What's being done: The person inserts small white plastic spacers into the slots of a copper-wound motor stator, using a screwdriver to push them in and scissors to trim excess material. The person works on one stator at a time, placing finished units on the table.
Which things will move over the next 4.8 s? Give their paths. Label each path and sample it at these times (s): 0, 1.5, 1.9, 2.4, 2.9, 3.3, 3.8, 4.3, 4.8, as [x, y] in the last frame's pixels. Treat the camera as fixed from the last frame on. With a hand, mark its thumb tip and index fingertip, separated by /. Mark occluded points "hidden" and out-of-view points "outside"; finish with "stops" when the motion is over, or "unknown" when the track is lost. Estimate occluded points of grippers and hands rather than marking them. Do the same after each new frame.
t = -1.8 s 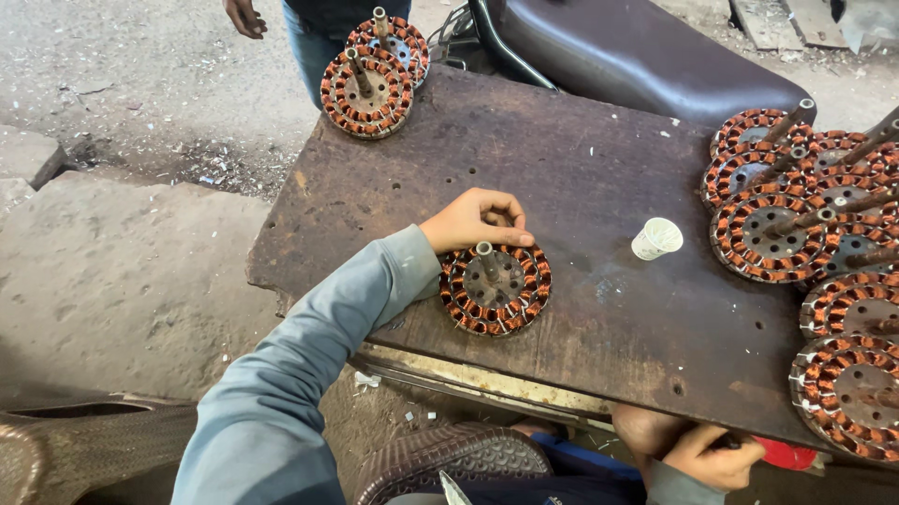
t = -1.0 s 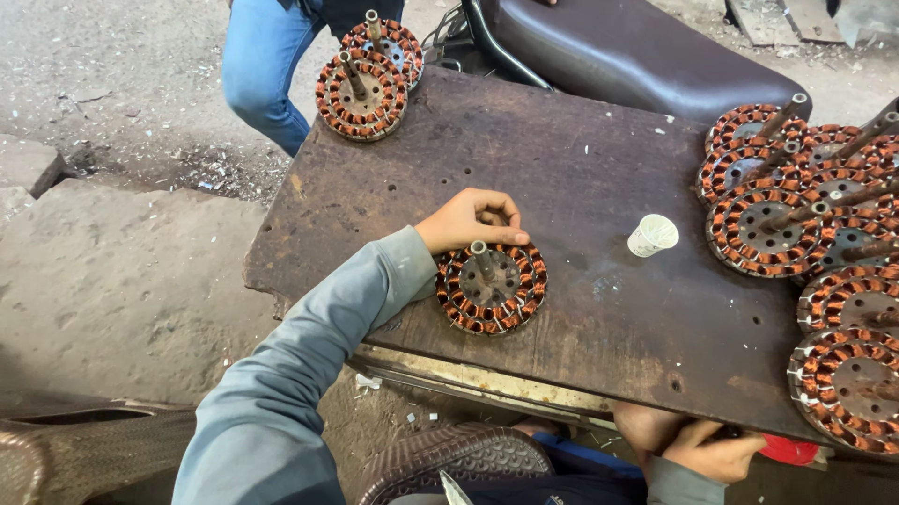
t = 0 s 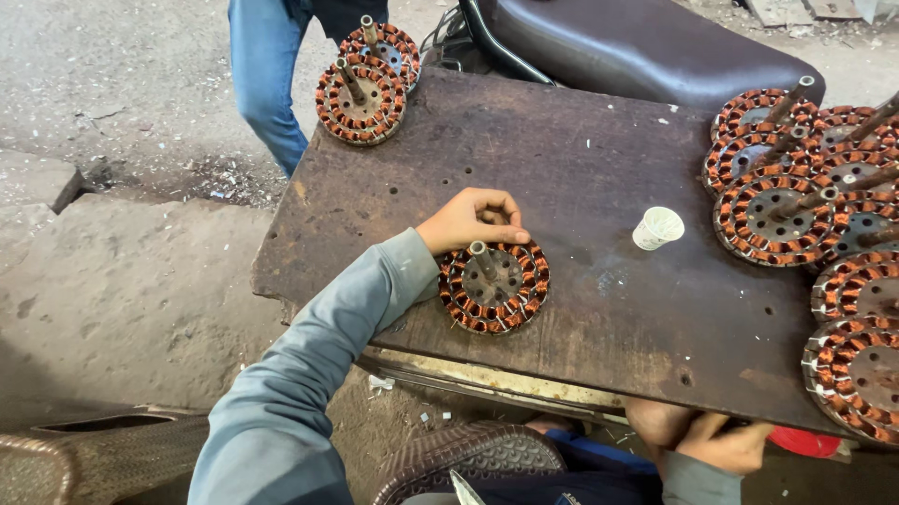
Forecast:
copper-wound motor stator: [493, 282] [496, 290] [507, 299] [506, 296] [513, 284] [499, 258] [486, 285] [480, 335] [480, 335]
large metal scissors: [465, 490] [465, 490] [465, 490] outside outside outside [610, 336] [582, 341] [602, 344]
black-handled screwdriver: hidden hidden hidden hidden hidden outside [657, 415] [618, 409] [697, 454]
left hand: [521, 237]/[514, 230] [528, 247]/[520, 241] [542, 257]/[537, 250] [537, 249]/[527, 243] [547, 240]/[538, 235] [527, 227]/[527, 216] [510, 234]/[497, 240] [485, 239]/[479, 267] [497, 243]/[494, 271]

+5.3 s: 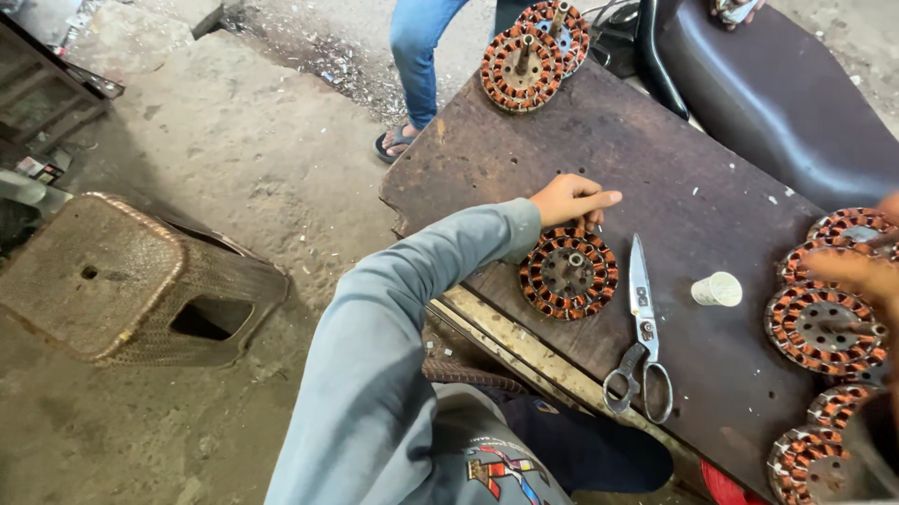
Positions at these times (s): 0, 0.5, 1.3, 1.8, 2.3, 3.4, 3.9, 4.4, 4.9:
copper-wound motor stator: [567, 274] [567, 274] [582, 260] [588, 249] [604, 248] [601, 252] [605, 248] [566, 279] [537, 286]
black-handled screwdriver: [879, 241] [855, 397] [612, 408] [620, 357] [625, 343] [577, 336] [597, 391] [701, 441] [704, 435]
left hand: [618, 197]/[600, 220] [614, 195]/[601, 214] [640, 237]/[633, 252] [634, 240]/[639, 255] [639, 248]/[656, 256] [634, 250]/[651, 258] [634, 264]/[648, 263] [604, 287]/[606, 300] [584, 310]/[588, 310]
right hand: [840, 289]/[815, 236] [845, 387]/[680, 339] [643, 391]/[615, 390] [652, 366]/[635, 362] [639, 330]/[645, 334] [581, 320]/[594, 319] [605, 363]/[627, 364] [768, 463]/[732, 427] [768, 458]/[733, 427]

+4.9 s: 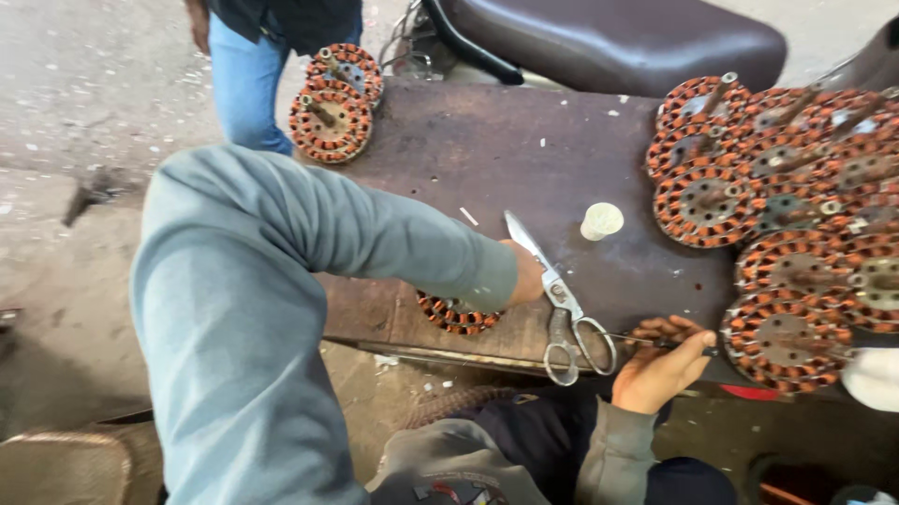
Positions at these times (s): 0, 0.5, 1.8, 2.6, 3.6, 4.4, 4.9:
copper-wound motor stator: [461, 297] [471, 245] [453, 243] [471, 251] stops
black-handled screwdriver: [663, 342] [677, 328] [658, 264] stops
small folded paper scrap: hidden hidden hidden [559, 362] [537, 349] stops
left hand: [510, 294]/[514, 292] [495, 281]/[498, 279] [513, 270]/[523, 235] [549, 364]/[548, 352] [523, 355]/[521, 342] [516, 342]/[521, 329] [521, 340]/[525, 329]
right hand: [715, 334]/[680, 322] [720, 314]/[687, 306] [642, 257]/[659, 249] [562, 376]/[568, 358] [547, 362]/[548, 353] [541, 357]/[554, 341] [540, 355]/[546, 342]

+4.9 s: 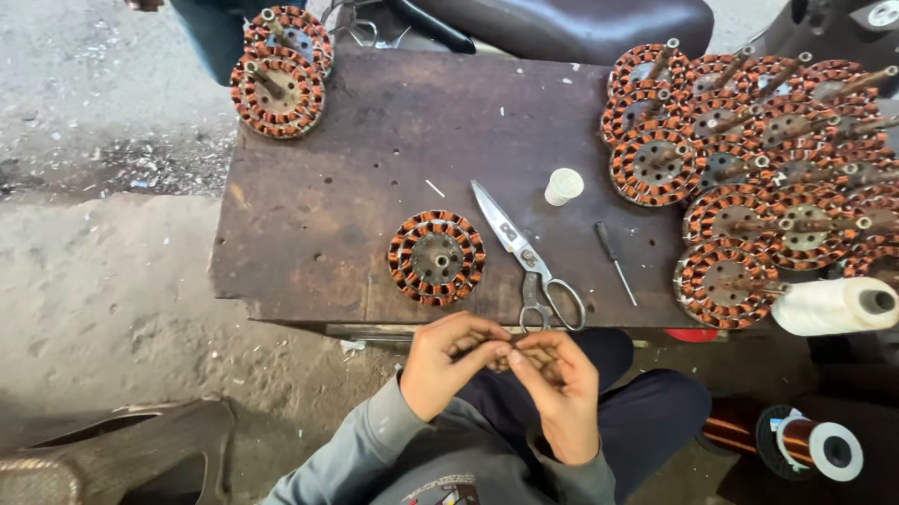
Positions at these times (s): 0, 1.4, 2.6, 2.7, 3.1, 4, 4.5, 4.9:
copper-wound motor stator: [437, 258] [437, 258] [428, 250] [428, 249] [419, 249] stops
small folded paper scrap: [511, 346] [539, 287] hidden hidden hidden hidden hidden hidden
left hand: [496, 345]/[499, 333] [458, 300]/[450, 274] [433, 304]/[432, 287] [435, 303]/[433, 288] [443, 305]/[423, 261] [435, 295]/[427, 268] [418, 303]/[406, 275] [424, 311]/[406, 291]
right hand: [514, 355]/[519, 343] [549, 297]/[557, 290] [483, 261]/[487, 240] [483, 264]/[488, 239] [491, 279]/[495, 256] [454, 307]/[454, 292] [452, 313]/[453, 293] [446, 293]/[447, 279]

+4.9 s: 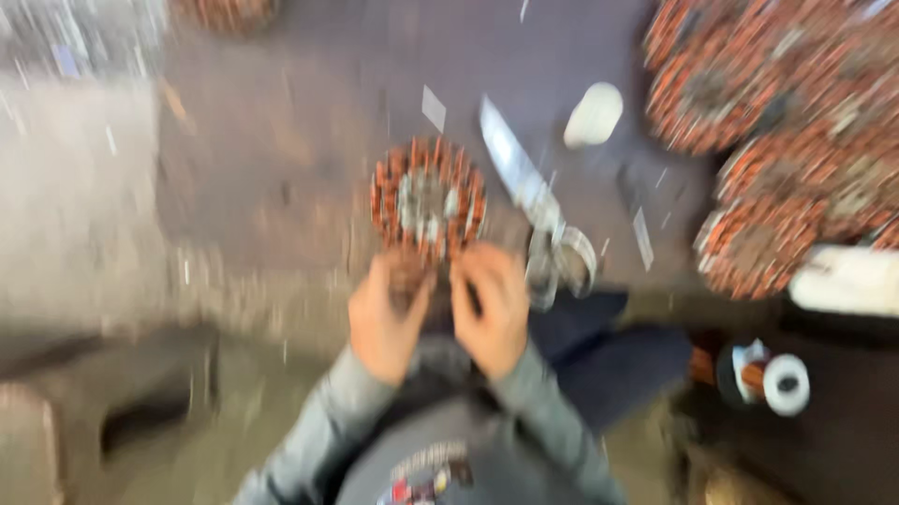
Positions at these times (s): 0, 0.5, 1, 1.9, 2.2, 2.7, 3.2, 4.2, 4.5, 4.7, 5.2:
copper-wound motor stator: [427, 201] [427, 201] [427, 201] [427, 201] [427, 201] [427, 201] [445, 208] stops
left hand: [427, 278]/[408, 255] [434, 301]/[406, 258] [431, 299]/[410, 260] [422, 311]/[401, 267] [406, 303]/[386, 262] [402, 280]/[369, 233] [460, 270]/[441, 211] [357, 209]/[337, 189] [356, 206]/[340, 192] [353, 212]/[344, 202] [353, 214]/[343, 206]
right hand: [458, 265]/[462, 249] [454, 305]/[439, 280] [439, 287]/[431, 270] [432, 266]/[428, 250] [432, 267]/[428, 255] [469, 259]/[471, 251] [488, 258]/[493, 258] [594, 140]/[601, 126] stops

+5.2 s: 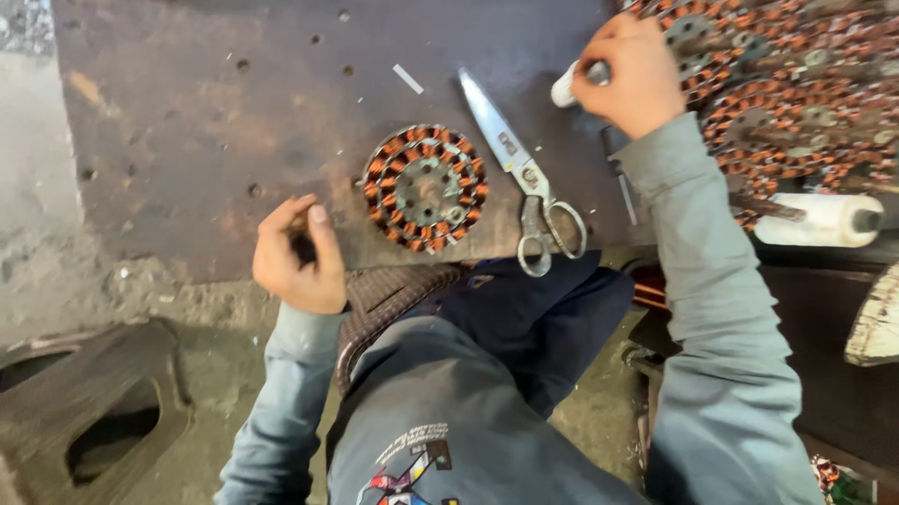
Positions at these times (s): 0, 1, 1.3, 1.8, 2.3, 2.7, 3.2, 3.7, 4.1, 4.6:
thin white plastic spacer: hidden hidden hidden [611, 117] [562, 260] [554, 254] [569, 261] [537, 261] [528, 257] [500, 261]
left hand: [315, 209]/[302, 200] [388, 246]/[385, 238] [474, 267]/[474, 230] [480, 269]/[473, 236] [490, 276]/[496, 259] [508, 270]/[507, 255] [514, 271]/[513, 256] [510, 270]/[505, 249] [492, 269]/[487, 228] [485, 265]/[483, 251]
right hand: [579, 80]/[585, 69] [593, 81]/[591, 73] [575, 73]/[580, 70] [631, 100]/[648, 99] [557, 265]/[576, 253] [554, 260]/[568, 248] [568, 265]/[584, 259] [537, 269]/[556, 261] [527, 264]/[542, 260] [515, 263]/[526, 257]

